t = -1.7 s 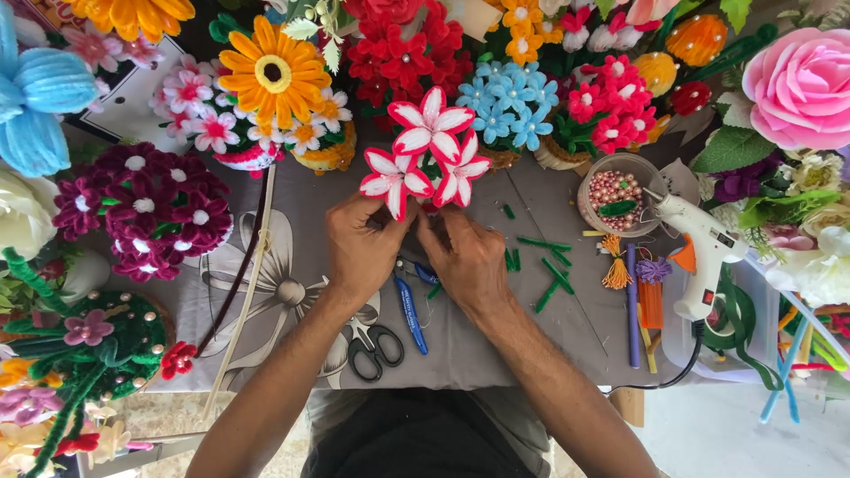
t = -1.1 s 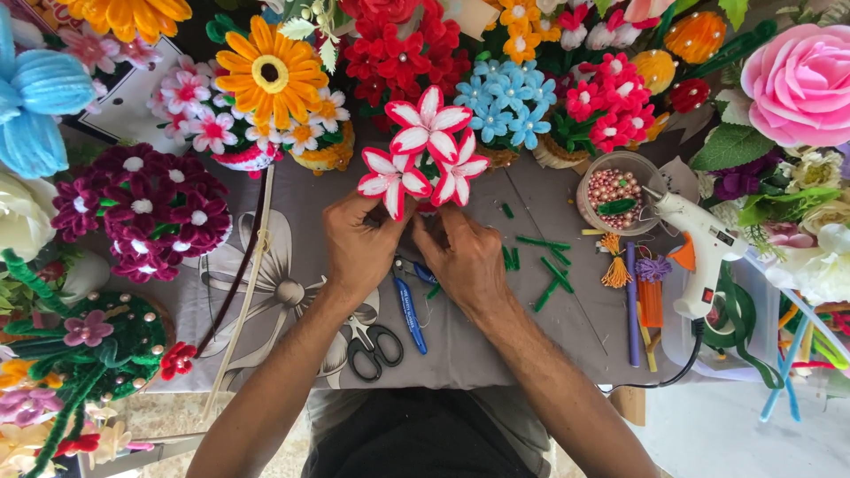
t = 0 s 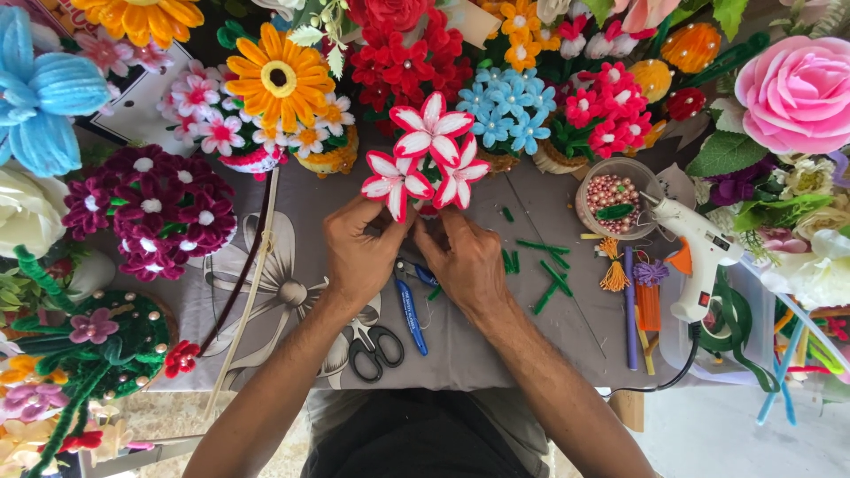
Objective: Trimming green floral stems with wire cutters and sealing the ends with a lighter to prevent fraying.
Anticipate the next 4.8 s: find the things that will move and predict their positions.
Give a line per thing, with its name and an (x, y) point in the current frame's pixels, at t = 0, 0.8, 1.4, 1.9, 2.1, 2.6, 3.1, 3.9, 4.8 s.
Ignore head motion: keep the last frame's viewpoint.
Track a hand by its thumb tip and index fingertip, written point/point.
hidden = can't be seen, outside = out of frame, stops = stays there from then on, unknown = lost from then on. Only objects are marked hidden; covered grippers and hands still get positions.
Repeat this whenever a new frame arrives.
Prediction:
green pipe cleaner stem: hidden hidden hidden hidden hidden hidden hidden (342, 202) (453, 279)
left hand: (414, 199)/(412, 210) (407, 201)/(407, 214) (411, 200)/(409, 212) (411, 197)/(410, 213) (413, 196)/(411, 212) (413, 195)/(408, 211) (408, 195)/(408, 203) (357, 207)/(355, 200) (457, 294)/(458, 297)
right hand: (416, 222)/(434, 215) (418, 223)/(435, 213) (416, 222)/(434, 215) (417, 222)/(431, 216) (418, 223)/(432, 216) (417, 225)/(434, 216) (414, 224)/(432, 215) (407, 236)/(410, 204) (458, 323)/(450, 306)

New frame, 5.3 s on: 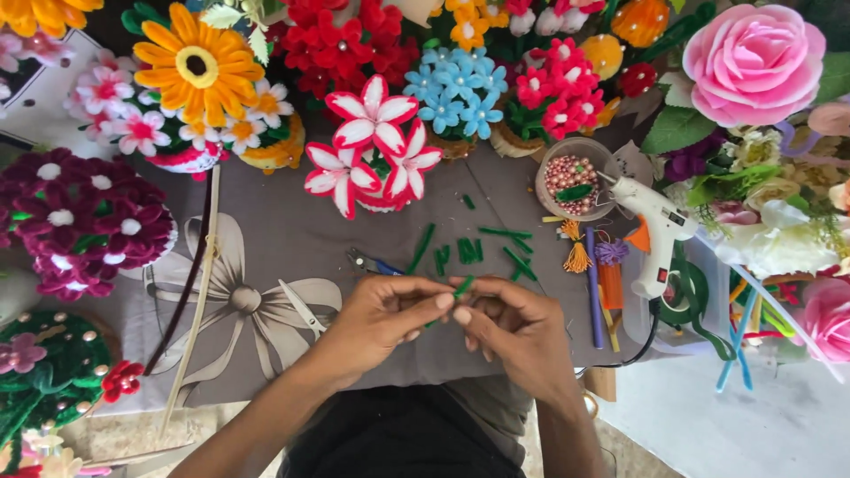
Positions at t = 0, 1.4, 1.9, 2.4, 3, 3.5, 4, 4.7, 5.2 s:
orange lighter: (610, 284) (610, 284) (607, 281) (601, 286) (527, 306) (499, 245) (491, 248) (486, 248) (485, 244)
green pipe cleaner stem: (457, 292) (432, 312) (437, 310) (429, 306) (400, 285) (454, 255) (450, 244) (456, 244) (456, 248)
left hand: (450, 304)/(462, 295) (427, 320)/(432, 323) (435, 315)/(440, 318) (431, 308)/(436, 305) (402, 289)/(410, 288) (455, 266)/(457, 257) (448, 254)/(450, 245) stops
right hand: (458, 311)/(453, 289) (600, 304)/(624, 291) (595, 292)/(614, 282) (593, 294)/(609, 310) (533, 316)/(513, 311) (505, 237)/(477, 258) (501, 218)/(482, 264) (493, 222)/(478, 264) (495, 223)/(479, 264)

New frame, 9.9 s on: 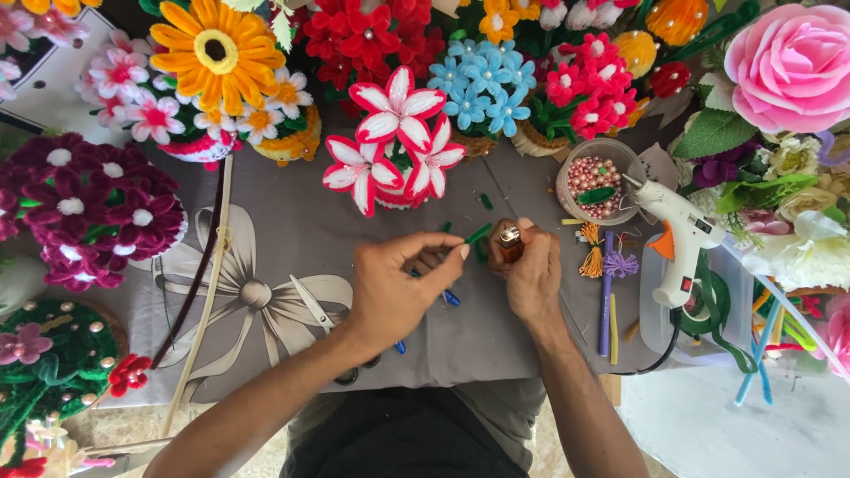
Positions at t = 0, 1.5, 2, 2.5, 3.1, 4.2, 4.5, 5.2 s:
orange lighter: (510, 243) (502, 248) (510, 246) (507, 249) (507, 246) (507, 263) (580, 286) (566, 292)
green pipe cleaner stem: (473, 238) (469, 256) (477, 249) (472, 238) (481, 243) (381, 246) (368, 243) (363, 259)
left hand: (466, 252)/(461, 242) (458, 258)/(474, 258) (469, 257)/(469, 245) (466, 256)/(461, 235) (472, 259)/(468, 244) (371, 267)/(378, 256) (376, 267)/(367, 251) (476, 321)/(472, 311)
right hand: (520, 218)/(497, 264) (509, 225)/(495, 269) (519, 222)/(497, 265) (516, 226)/(494, 269) (515, 223)/(494, 265) (480, 265)/(489, 275) (554, 278)/(582, 314) (534, 298)/(571, 321)

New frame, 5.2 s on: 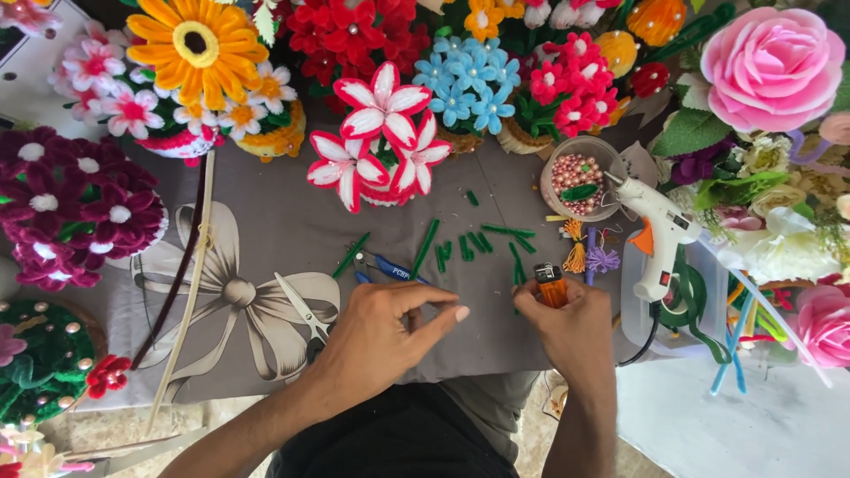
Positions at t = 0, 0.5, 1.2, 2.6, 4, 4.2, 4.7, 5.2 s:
orange lighter: (551, 285) (566, 275) (571, 297) (585, 321) outside outside (733, 391) (728, 430)
green pipe cleaner stem: (517, 263) (528, 255) (514, 275) (457, 317) (472, 359) (483, 371) (489, 374) (488, 364)
thin floral wire: hidden hidden hidden hidden (730, 440) (715, 420) (720, 412) (714, 382)
left hand: (464, 315)/(460, 305) (495, 307)/(502, 300) (523, 262)/(521, 276) (466, 307)/(473, 302) (484, 353)/(489, 346) (497, 367)/(501, 358) (501, 366)/(504, 364) (498, 356)/(504, 353)
right hand: (520, 292)/(557, 314) (533, 282)/(543, 300) (533, 287)/(528, 288) (565, 326)/(596, 338) outside outside (704, 378)/(696, 369) (697, 416)/(681, 417)

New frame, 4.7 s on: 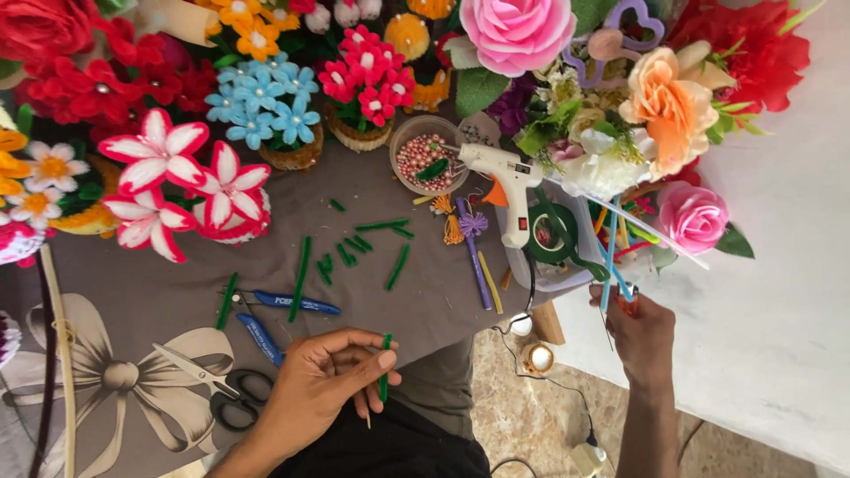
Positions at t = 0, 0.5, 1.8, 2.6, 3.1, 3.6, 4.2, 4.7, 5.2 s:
orange lighter: (628, 301) (636, 337) (373, 254) (384, 230) (365, 242) (366, 238) (352, 233) (366, 220) (358, 239)
green pipe cleaner stem: (385, 368) (381, 358) (322, 280) (326, 271) (319, 258) (315, 255) (293, 234) (325, 259) (314, 246)
thin floral wire: (608, 325) (599, 300) hidden (531, 312) stops
left hand: (389, 356)/(399, 352) (383, 348)/(395, 342) (318, 286)/(333, 280) (315, 284)/(326, 277) (317, 260)/(326, 249) (314, 257)/(323, 247) (298, 239)/(304, 235) (317, 267)/(323, 262) (310, 261)/(318, 255)
right hand: (603, 298)/(595, 293) (609, 334)/(599, 339) (335, 264)/(337, 265) (344, 233)/(349, 240) (366, 208)/(361, 269) (358, 212)/(361, 253) (303, 253)/(324, 251) (323, 225)/(336, 237) (349, 210)/(359, 260)

